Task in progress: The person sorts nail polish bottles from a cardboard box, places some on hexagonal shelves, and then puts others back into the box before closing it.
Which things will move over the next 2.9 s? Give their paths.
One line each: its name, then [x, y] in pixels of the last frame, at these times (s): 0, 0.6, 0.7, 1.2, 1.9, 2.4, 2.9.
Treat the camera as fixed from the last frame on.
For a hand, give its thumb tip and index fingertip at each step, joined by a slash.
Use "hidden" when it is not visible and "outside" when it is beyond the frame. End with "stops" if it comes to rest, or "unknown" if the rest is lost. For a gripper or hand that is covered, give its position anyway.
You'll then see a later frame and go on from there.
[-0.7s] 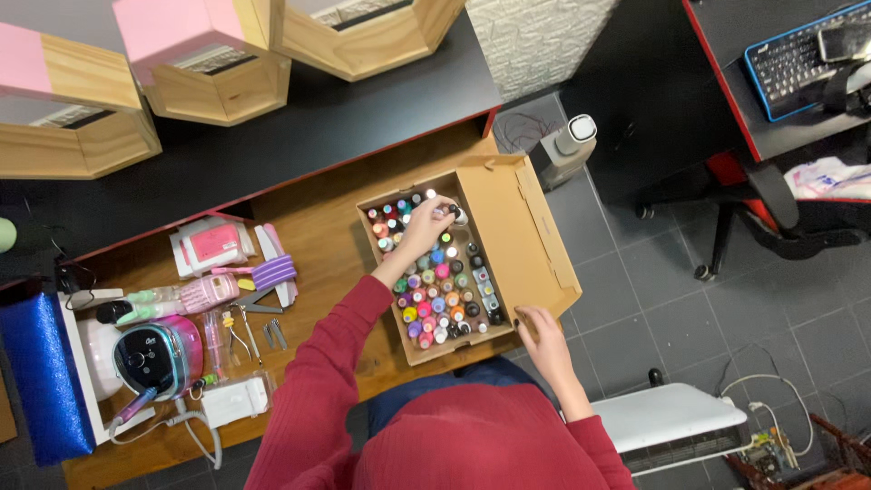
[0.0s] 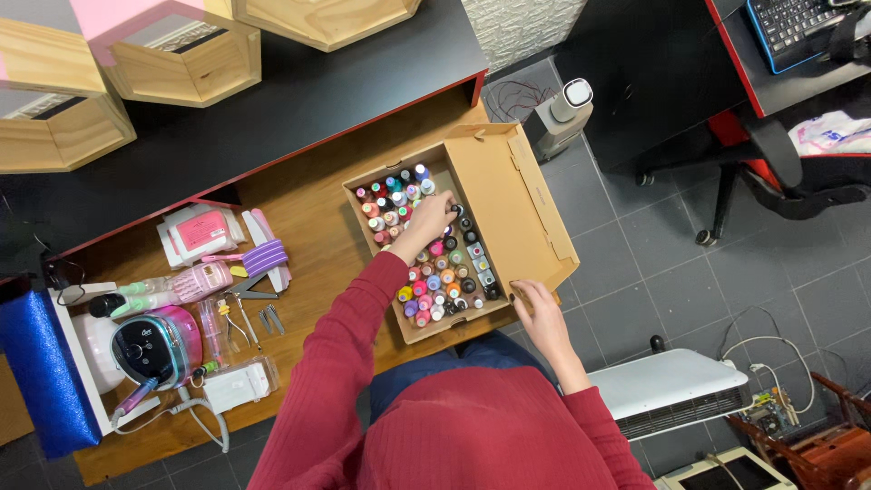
black-capped nail polish bottle: [455, 210] [441, 219] [437, 220] [437, 220] [437, 220] [437, 220] hidden
cardboard shoebox with hinged lid: [460, 234] [455, 231] [452, 232] [452, 235] [472, 231] [427, 242] [423, 240]
left hand: [456, 215]/[454, 206] [448, 225]/[449, 205] [435, 230]/[436, 207] [382, 262]/[360, 241] [376, 268]/[362, 243] [377, 270]/[362, 245] [352, 273]/[372, 259]
right hand: [515, 300]/[512, 285] [553, 256]/[557, 241] [555, 243]/[562, 229] [554, 224]/[559, 215] [597, 239]/[605, 203] [460, 320]/[459, 250] [393, 327]/[370, 284]

